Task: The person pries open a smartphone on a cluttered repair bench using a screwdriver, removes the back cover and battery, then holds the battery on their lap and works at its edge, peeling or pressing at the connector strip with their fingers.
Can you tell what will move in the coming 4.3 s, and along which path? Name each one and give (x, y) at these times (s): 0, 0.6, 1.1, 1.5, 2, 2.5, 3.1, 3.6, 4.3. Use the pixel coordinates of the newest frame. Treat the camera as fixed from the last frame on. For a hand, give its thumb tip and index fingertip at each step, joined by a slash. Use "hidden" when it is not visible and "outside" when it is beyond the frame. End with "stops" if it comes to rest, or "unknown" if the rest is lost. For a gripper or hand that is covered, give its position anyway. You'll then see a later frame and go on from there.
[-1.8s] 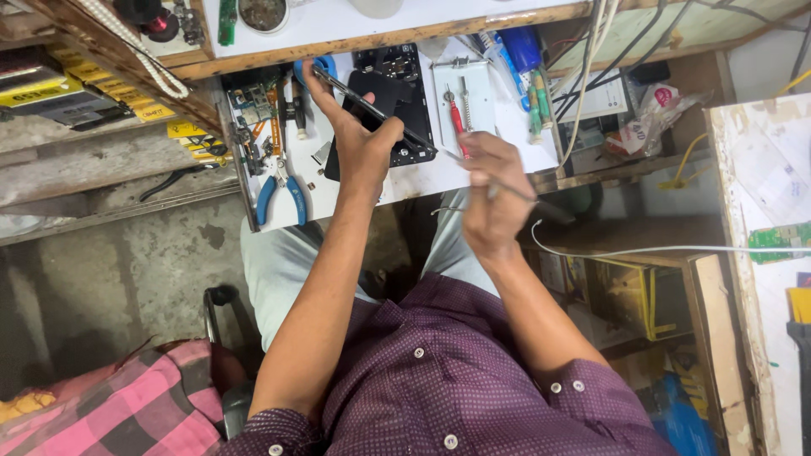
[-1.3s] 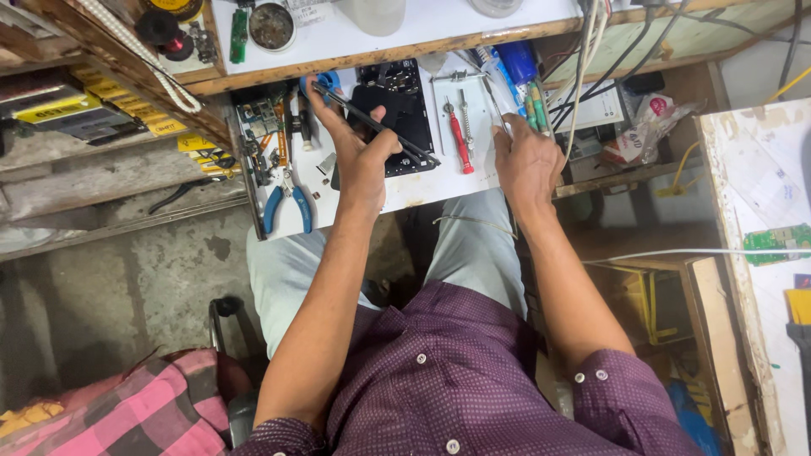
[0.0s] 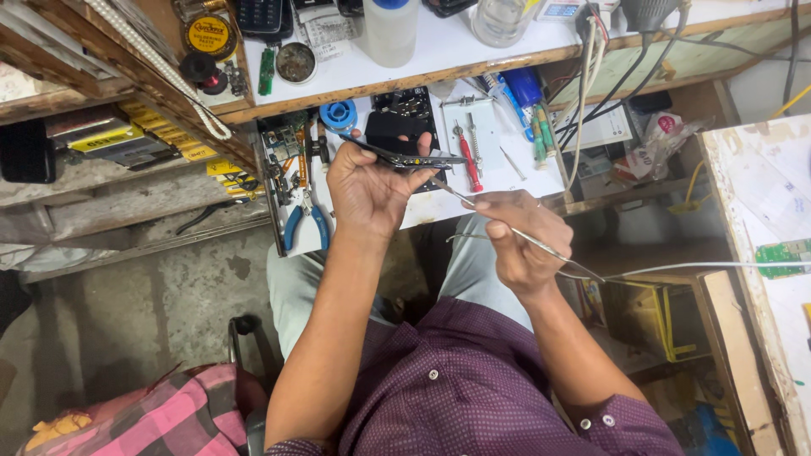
opened smartphone chassis: (405, 157) (398, 158) (385, 160) (387, 165) (399, 153) (390, 160) (389, 161) (385, 163) (376, 160)
black phone battery: hidden hidden hidden hidden (404, 162) (397, 173) (394, 175) (387, 172) (376, 175)
metal pry tool: (522, 234) (519, 234) (470, 183) (437, 212) (468, 196) (445, 220) (436, 223) (433, 219) (498, 216)
left hand: (368, 153)/(381, 123) (371, 154)/(371, 123) (388, 169)/(320, 126) (402, 172)/(323, 113) (429, 190)/(335, 124) (432, 207)/(356, 135) (418, 213)/(357, 131) (412, 209)/(353, 132) (401, 204)/(333, 132)
right hand: (489, 219)/(485, 204) (477, 214)/(470, 203) (463, 188)/(460, 166) (440, 207)/(431, 177) (446, 201)/(443, 179) (435, 216)/(433, 193) (430, 224)/(427, 197) (423, 225)/(423, 198) (476, 208)/(467, 206)

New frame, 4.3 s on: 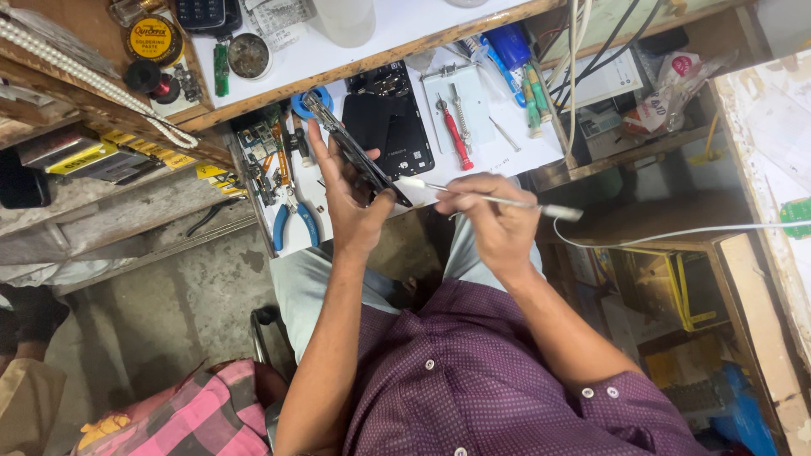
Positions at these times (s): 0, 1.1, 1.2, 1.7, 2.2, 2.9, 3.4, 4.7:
opened smartphone chassis: (357, 149) (360, 150) (363, 149) (370, 150) (368, 151) (377, 152) (362, 152) (378, 151)
black phone battery: (359, 165) (365, 163) (368, 163) (373, 161) (374, 163) (376, 163) (361, 163) (378, 160)
metal pry tool: (489, 198) (454, 219) (469, 205) (467, 206) (440, 221) (450, 163) (490, 151) (477, 139)
left hand: (389, 192)/(308, 125) (410, 191)/(326, 123) (415, 192)/(332, 124) (408, 190)/(340, 121) (412, 193)/(343, 122) (399, 201)/(349, 122) (385, 198)/(327, 125) (400, 192)/(344, 124)
right hand: (464, 192)/(456, 190) (416, 202)/(413, 191) (422, 192)/(417, 184) (422, 190)/(416, 184) (414, 195)/(405, 187) (417, 160)/(407, 157) (476, 162)/(483, 142) (417, 203)/(407, 156)

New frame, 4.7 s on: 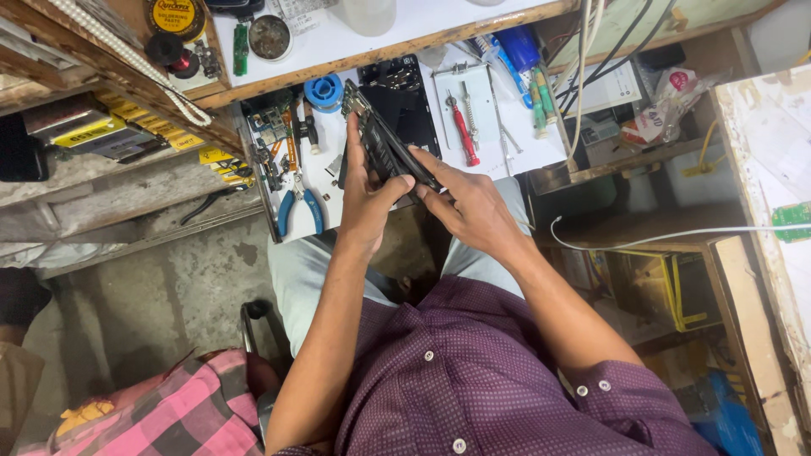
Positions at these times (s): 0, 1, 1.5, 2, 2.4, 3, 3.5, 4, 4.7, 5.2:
opened smartphone chassis: (388, 142) (389, 144) (381, 170) (385, 173) (389, 174) (409, 182) (416, 189) (418, 195) (367, 191) (332, 183)
black phone battery: (387, 151) (394, 152) (388, 177) (390, 181) (393, 181) (412, 160) (414, 141) (420, 130) (489, 107) (450, 176)
white adhesive strip: hidden hidden hidden hidden hidden hidden hidden (405, 127) (480, 82) (432, 164)
left hand: (407, 183)/(354, 115) (389, 171)/(331, 128) (308, 161)/(394, 131) (323, 157)/(399, 137) (328, 155)/(402, 139) (350, 156)/(434, 149) (356, 159)/(434, 147) (365, 161)/(440, 156) (315, 169)/(378, 157) (310, 165)/(318, 152)
right hand: (424, 195)/(417, 148) (435, 185)/(425, 162) (428, 199)/(438, 176) (439, 204)/(429, 187) (439, 203)/(430, 187) (451, 161)/(451, 146) (446, 132)/(441, 111) (453, 112)/(455, 103) (537, 85)/(531, 78) (470, 140)/(464, 143)

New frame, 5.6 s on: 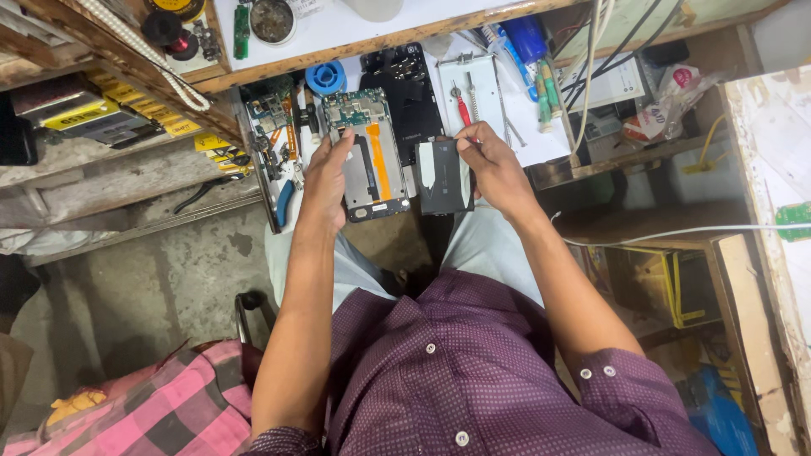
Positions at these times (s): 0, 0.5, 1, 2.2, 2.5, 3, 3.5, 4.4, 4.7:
opened smartphone chassis: (366, 155) (352, 148) (352, 151) (423, 116) (426, 112) (426, 112) (426, 112) (416, 106) (413, 102)
black phone battery: (445, 176) (452, 189) (463, 167) (452, 186) (458, 185) (456, 181) (451, 174) (449, 172) (462, 157)
black phone display panel: (375, 101) (375, 101) (375, 101) (375, 101) (358, 112) (359, 128) (283, 134) stops
black phone back cover: (407, 103) (407, 103) (407, 103) (407, 103) (407, 103) (407, 103) (407, 103) (394, 114) (395, 108)
white adhesive strip: (427, 165) (436, 176) (449, 151) (431, 180) (437, 179) (435, 176) (427, 170) (428, 164) (442, 144)
left hand: (346, 133)/(345, 128) (327, 132)/(335, 118) (341, 142)/(335, 124) (409, 116)/(405, 94) (373, 127)/(346, 99) (361, 131)/(333, 109) (270, 124)/(253, 123) (413, 182)/(399, 140) (417, 172)/(402, 135)
right hand: (460, 140)/(458, 146) (471, 153)/(464, 159) (492, 134)/(483, 135) (455, 145)/(444, 147) (459, 142)/(449, 144) (456, 139)/(446, 144) (448, 134)/(443, 135) (452, 133)/(449, 128) (480, 118)/(467, 116)

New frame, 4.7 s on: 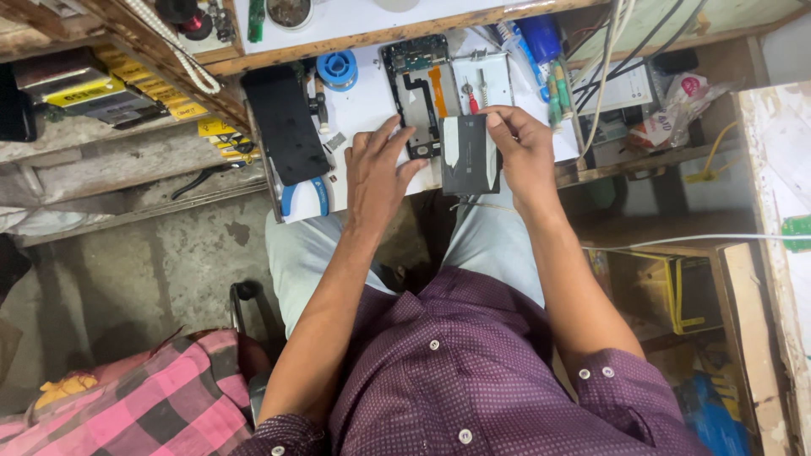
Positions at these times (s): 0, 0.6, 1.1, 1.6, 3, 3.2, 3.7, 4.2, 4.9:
black phone battery: (470, 155) (431, 179) (433, 191) (433, 170) (440, 191) (437, 184) (435, 186) (441, 190) (447, 205)
white adhesive strip: (451, 141) (414, 162) (418, 175) (431, 146) (445, 169) (446, 165) (449, 170) (453, 174) (474, 187)
left hand: (424, 168)/(411, 130) (413, 166)/(417, 160) (413, 173)/(419, 166) (416, 183)/(417, 155) (420, 199)/(425, 170) (427, 194)/(429, 162) (432, 201)/(433, 165) (429, 198)/(435, 172) (428, 201)/(438, 179)
right hand: (490, 116)/(478, 113) (470, 138)/(441, 138) (463, 155)/(450, 157) (489, 147)/(467, 146) (516, 138)/(510, 141) (471, 165)/(460, 159) (447, 181)/(449, 174) (467, 176)/(464, 173) (508, 172)/(509, 173)

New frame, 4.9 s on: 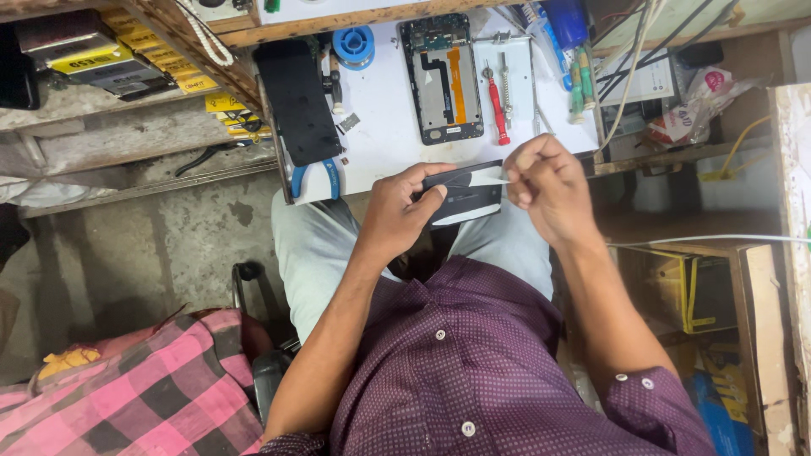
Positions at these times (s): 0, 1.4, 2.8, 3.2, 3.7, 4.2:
black phone battery: (461, 194) (456, 191) (391, 168) (361, 166) (405, 178) (406, 180)
white adhesive strip: (489, 176) (489, 178) (458, 197) (473, 208) (434, 186) (436, 195)
left hand: (442, 188)/(452, 166) (443, 186)/(440, 171) (396, 157)/(393, 145) (360, 147)/(358, 135) (412, 168)/(413, 153) (410, 168)/(412, 165)
right hand: (524, 162)/(526, 164) (498, 166)/(498, 169) (517, 214)/(516, 216) (553, 226)/(560, 226) (486, 212)/(490, 186) (469, 201)/(462, 187)

